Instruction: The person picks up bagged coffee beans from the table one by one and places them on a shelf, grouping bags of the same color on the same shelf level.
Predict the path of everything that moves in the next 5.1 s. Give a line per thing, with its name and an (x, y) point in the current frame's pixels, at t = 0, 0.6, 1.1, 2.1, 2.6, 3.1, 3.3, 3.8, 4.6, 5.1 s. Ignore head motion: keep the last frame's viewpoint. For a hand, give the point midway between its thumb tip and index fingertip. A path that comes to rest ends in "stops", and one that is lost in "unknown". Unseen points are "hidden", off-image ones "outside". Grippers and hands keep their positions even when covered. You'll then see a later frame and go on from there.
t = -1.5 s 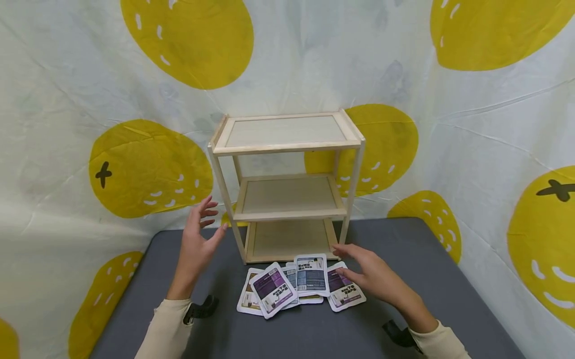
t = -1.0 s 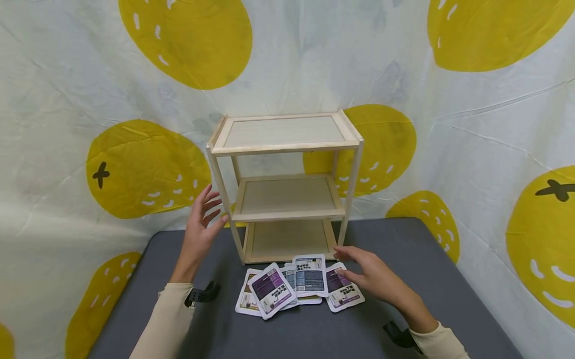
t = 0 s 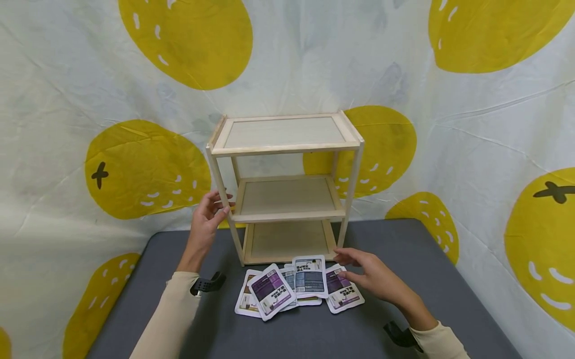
purple and white coffee bag: (341, 288) (341, 288) (341, 288) (341, 288) (341, 288) (341, 289) (341, 288) (345, 287) (348, 279) (346, 273)
right hand: (341, 264) (344, 266) (344, 270) (348, 273) (346, 277) (343, 283) (343, 283) (349, 281) (354, 271) (355, 266)

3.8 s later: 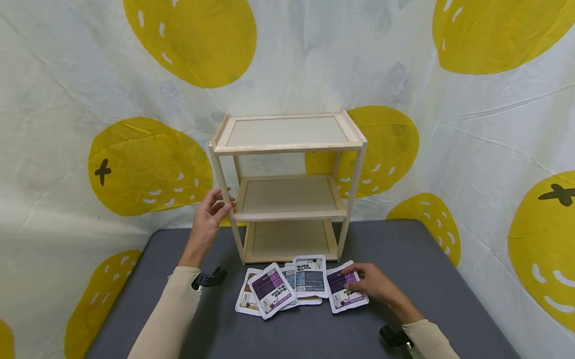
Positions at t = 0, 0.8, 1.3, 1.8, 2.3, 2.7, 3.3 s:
purple and white coffee bag: (346, 287) (349, 279) (347, 273) (343, 262) (336, 248) (332, 238) (327, 227)
right hand: (350, 282) (356, 271) (356, 267) (353, 254) (349, 241) (345, 232) (343, 219)

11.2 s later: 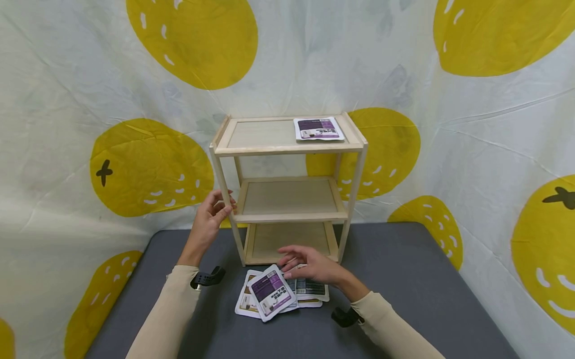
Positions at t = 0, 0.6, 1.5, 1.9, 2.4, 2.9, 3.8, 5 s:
purple and white coffee bag: (271, 293) (271, 293) (271, 293) (271, 292) (271, 292) (271, 292) (276, 290) (282, 276)
right hand: (286, 265) (282, 271) (279, 281) (275, 285) (273, 286) (275, 289) (282, 286) (289, 271)

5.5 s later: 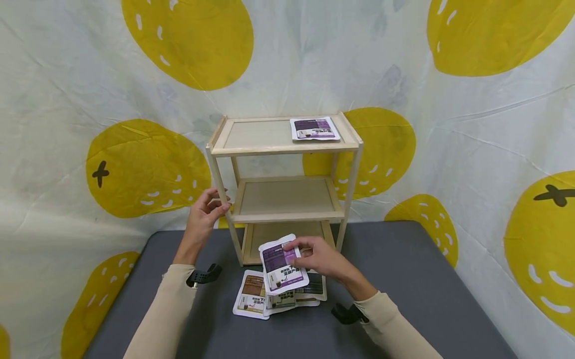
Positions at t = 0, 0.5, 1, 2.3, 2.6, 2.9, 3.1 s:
purple and white coffee bag: (283, 264) (284, 253) (284, 239) (286, 203) (285, 191) (285, 179) (285, 171)
right hand: (292, 259) (295, 247) (296, 234) (301, 196) (301, 184) (301, 169) (301, 162)

